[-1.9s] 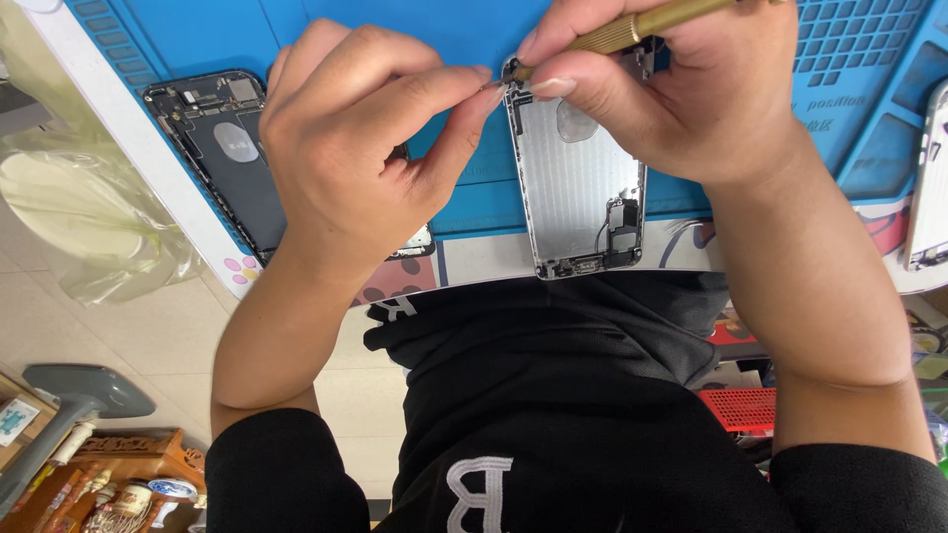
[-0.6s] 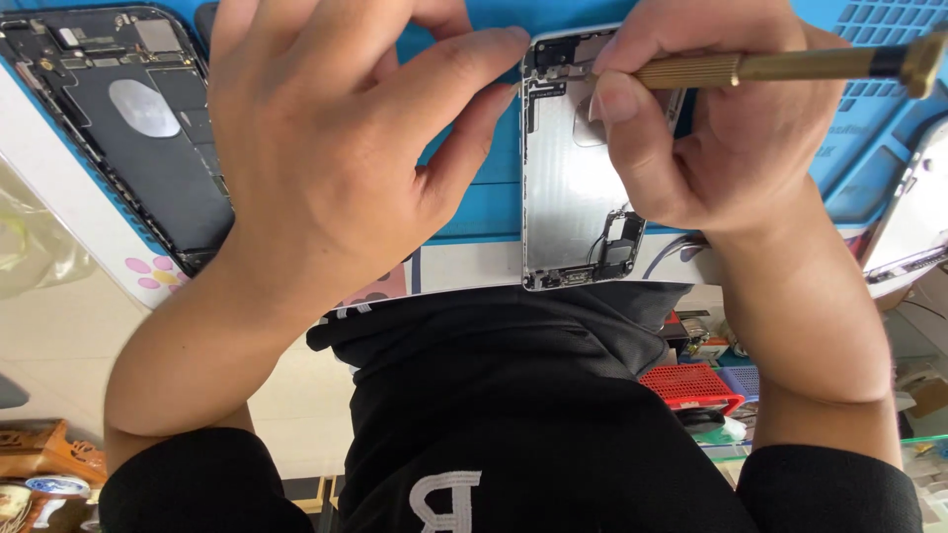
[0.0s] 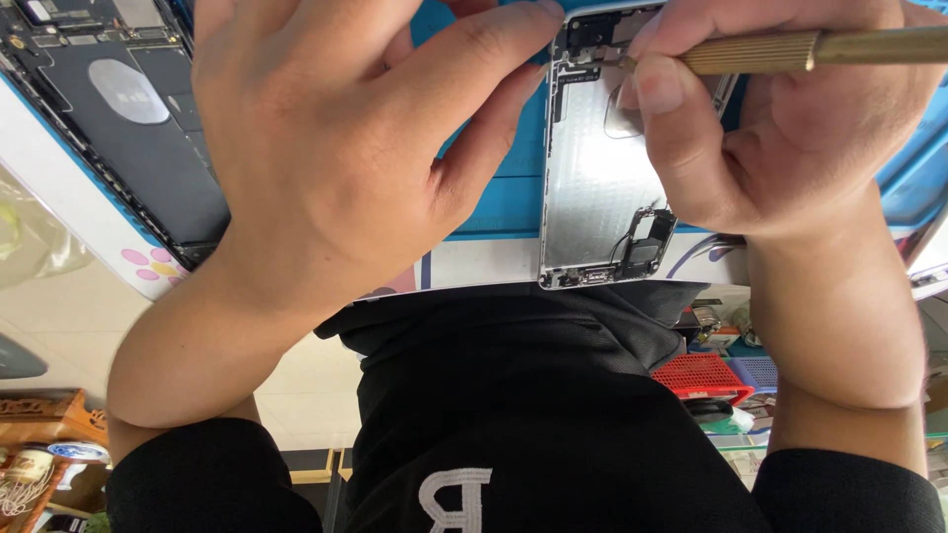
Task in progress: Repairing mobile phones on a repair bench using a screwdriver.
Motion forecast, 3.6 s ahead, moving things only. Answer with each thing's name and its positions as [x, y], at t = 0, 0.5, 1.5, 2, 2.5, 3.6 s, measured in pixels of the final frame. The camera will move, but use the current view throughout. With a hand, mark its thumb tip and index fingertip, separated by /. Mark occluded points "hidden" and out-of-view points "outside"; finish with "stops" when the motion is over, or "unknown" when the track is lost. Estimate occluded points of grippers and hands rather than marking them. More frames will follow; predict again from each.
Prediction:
silver phone rear housing: [610, 152] [616, 158] [639, 194] [633, 192] [628, 180] [624, 190]
brass screwdriver with blue band and black cap: [807, 50] [793, 21] [828, 60] [848, 36] [787, 63] [723, 121]
left hand: [458, 112]/[510, 57] [462, 122]/[514, 63] [546, 149]/[544, 139] [531, 158]/[549, 91] [497, 102]/[544, 79] [483, 104]/[549, 51]
right hand: [676, 66]/[678, 54] [673, 74]/[670, 69] [686, 89]/[685, 82] [691, 69]/[698, 55] [673, 95]/[692, 77] [603, 132]/[651, 97]

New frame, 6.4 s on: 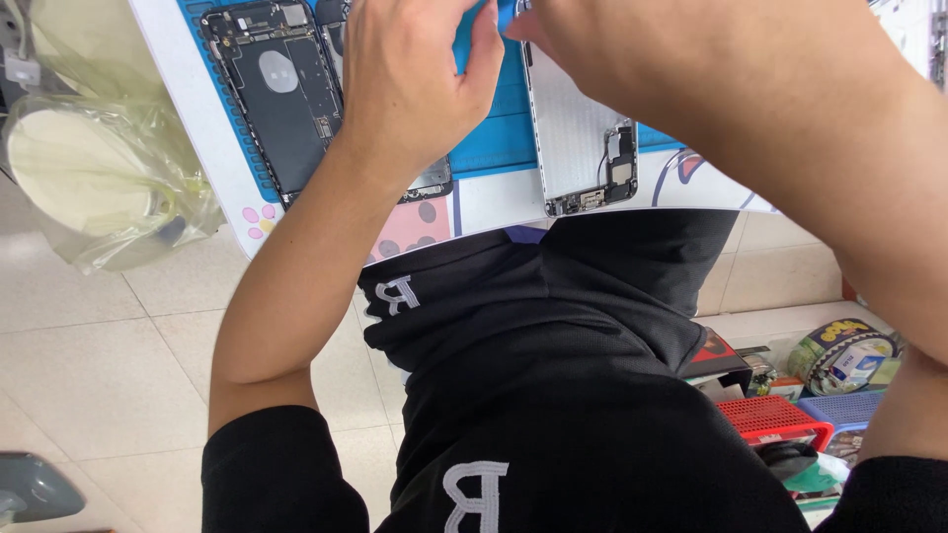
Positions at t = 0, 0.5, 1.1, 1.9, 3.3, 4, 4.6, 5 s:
silver phone rear housing: [581, 111] [584, 106] [589, 79] [589, 79] [589, 79] [589, 79] [578, 83] [584, 76]
left hand: [485, 14]/[489, 5] [486, 15]/[480, 4] outside outside [562, 31]/[532, 3] [579, 38]/outside [503, 11]/outside [507, 9]/outside

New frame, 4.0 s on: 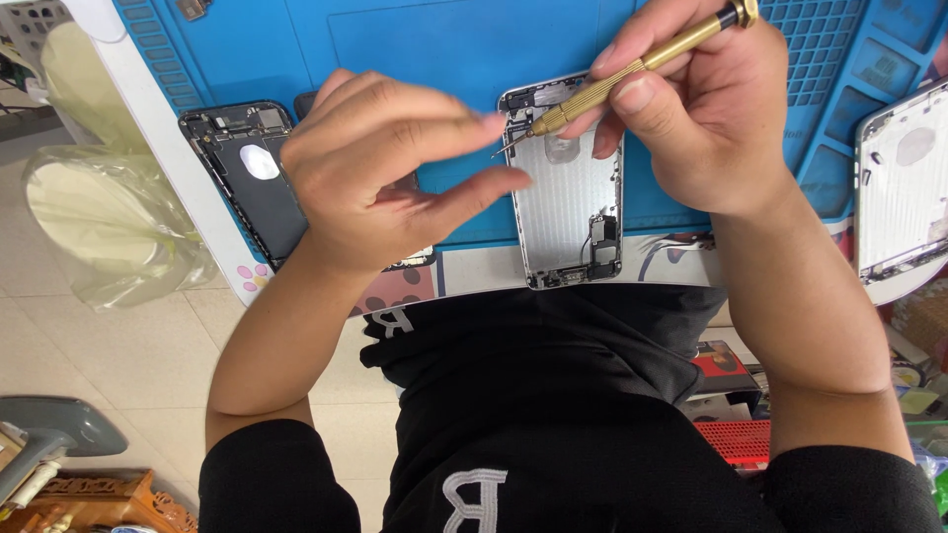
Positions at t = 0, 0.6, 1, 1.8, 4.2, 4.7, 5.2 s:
left hand: [533, 179]/[486, 122] [467, 125]/[482, 75] [471, 122]/[482, 78] [460, 120]/[483, 78] [457, 83]/[475, 79] [460, 73]/[476, 73] [456, 82]/[486, 72]
right hand: [627, 86]/[621, 70] [593, 85]/[617, 65] [596, 99]/[622, 59] [600, 89]/[621, 65] unknown

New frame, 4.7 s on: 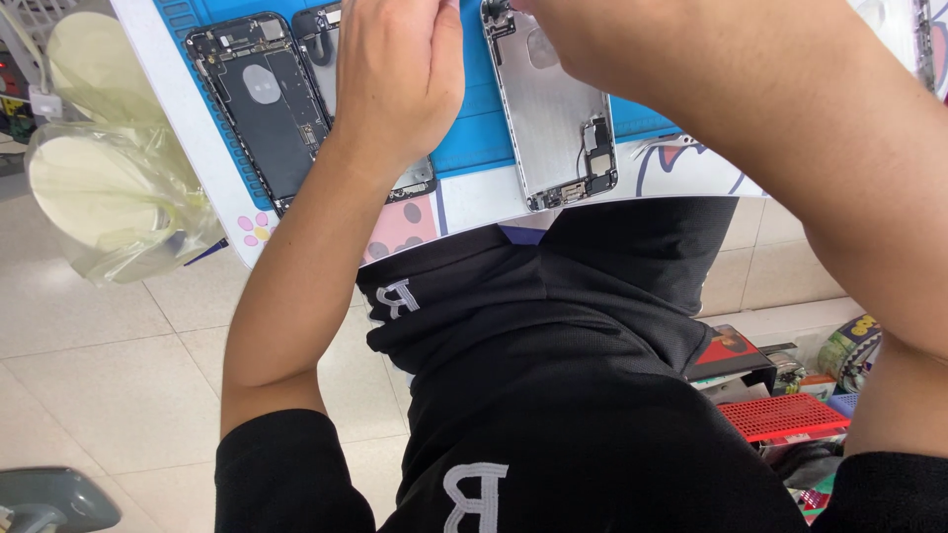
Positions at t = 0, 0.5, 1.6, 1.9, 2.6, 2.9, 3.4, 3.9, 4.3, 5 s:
left hand: [440, 6]/[454, 8] [437, 5]/outside outside outside outside outside [538, 43]/outside [548, 47]/outside [545, 62]/[507, 12] [541, 54]/[489, 17]

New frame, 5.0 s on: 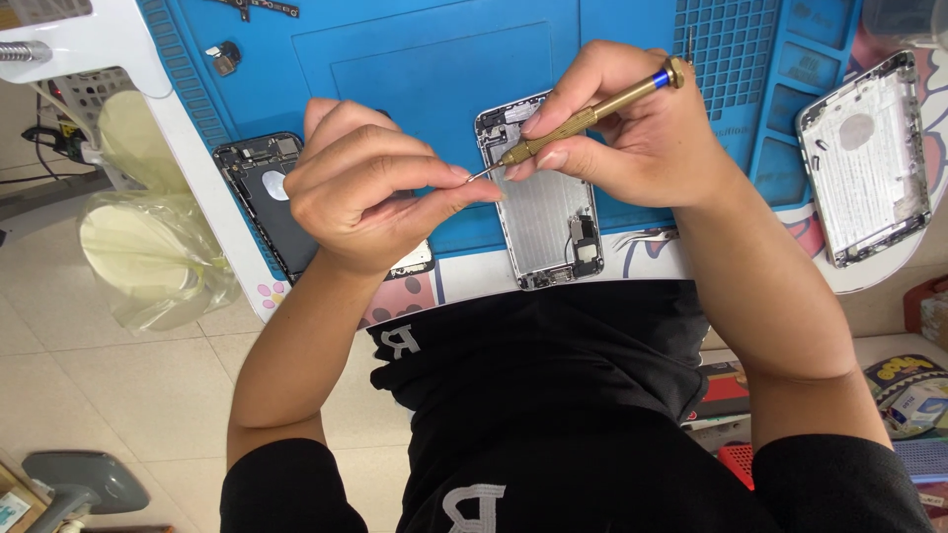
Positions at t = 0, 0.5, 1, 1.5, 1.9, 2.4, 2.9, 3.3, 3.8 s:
silver phone rear housing: [541, 195] [541, 195] [541, 195] [541, 195] [528, 195] [513, 182] [505, 174] stops
brass screwdriver with blue band and black cap: [584, 120] [579, 122] [577, 122] [590, 98] [612, 42] [593, 67] [587, 82] [585, 93] [572, 119]
left hand: [501, 199]/[453, 172] [499, 200]/[451, 173] [498, 196]/[453, 173] [503, 207]/[439, 133] [467, 144]/[465, 100] [439, 128]/[454, 97] [443, 120]/[453, 87] stops
right hand: [542, 157]/[551, 130] [540, 159]/[552, 134] [541, 159]/[547, 137] [547, 135]/[552, 110] [567, 58]/[566, 74] [540, 87]/[549, 95] [525, 91]/[547, 97] [514, 115]/[541, 104] [501, 135]/[530, 104]

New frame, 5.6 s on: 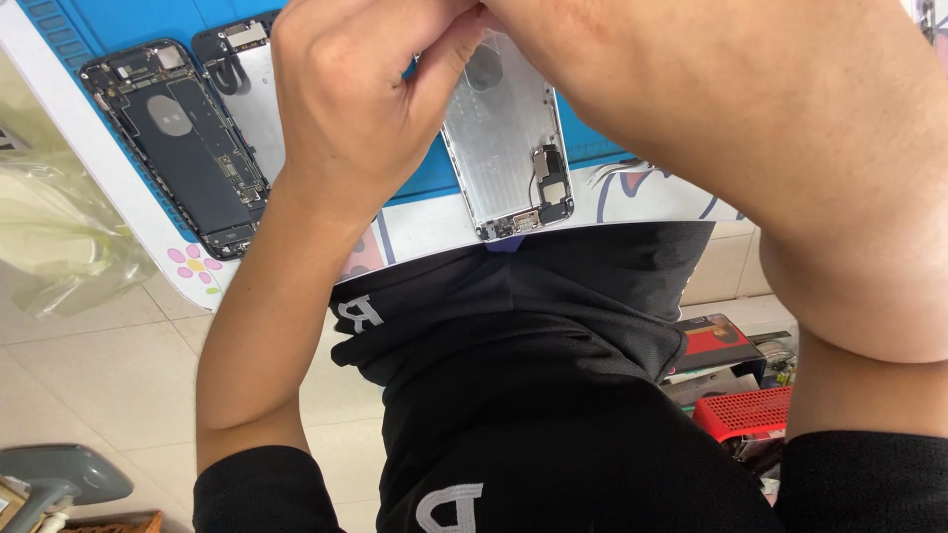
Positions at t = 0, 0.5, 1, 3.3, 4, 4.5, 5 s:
silver phone rear housing: [504, 130] [526, 143] stops
left hand: [471, 28]/[472, 10] [375, 43]/[408, 37] [366, 45]/[406, 29] [416, 41]/[434, 17] [488, 54]/[461, 24] [488, 43]/[461, 18] [477, 34]/[454, 21]

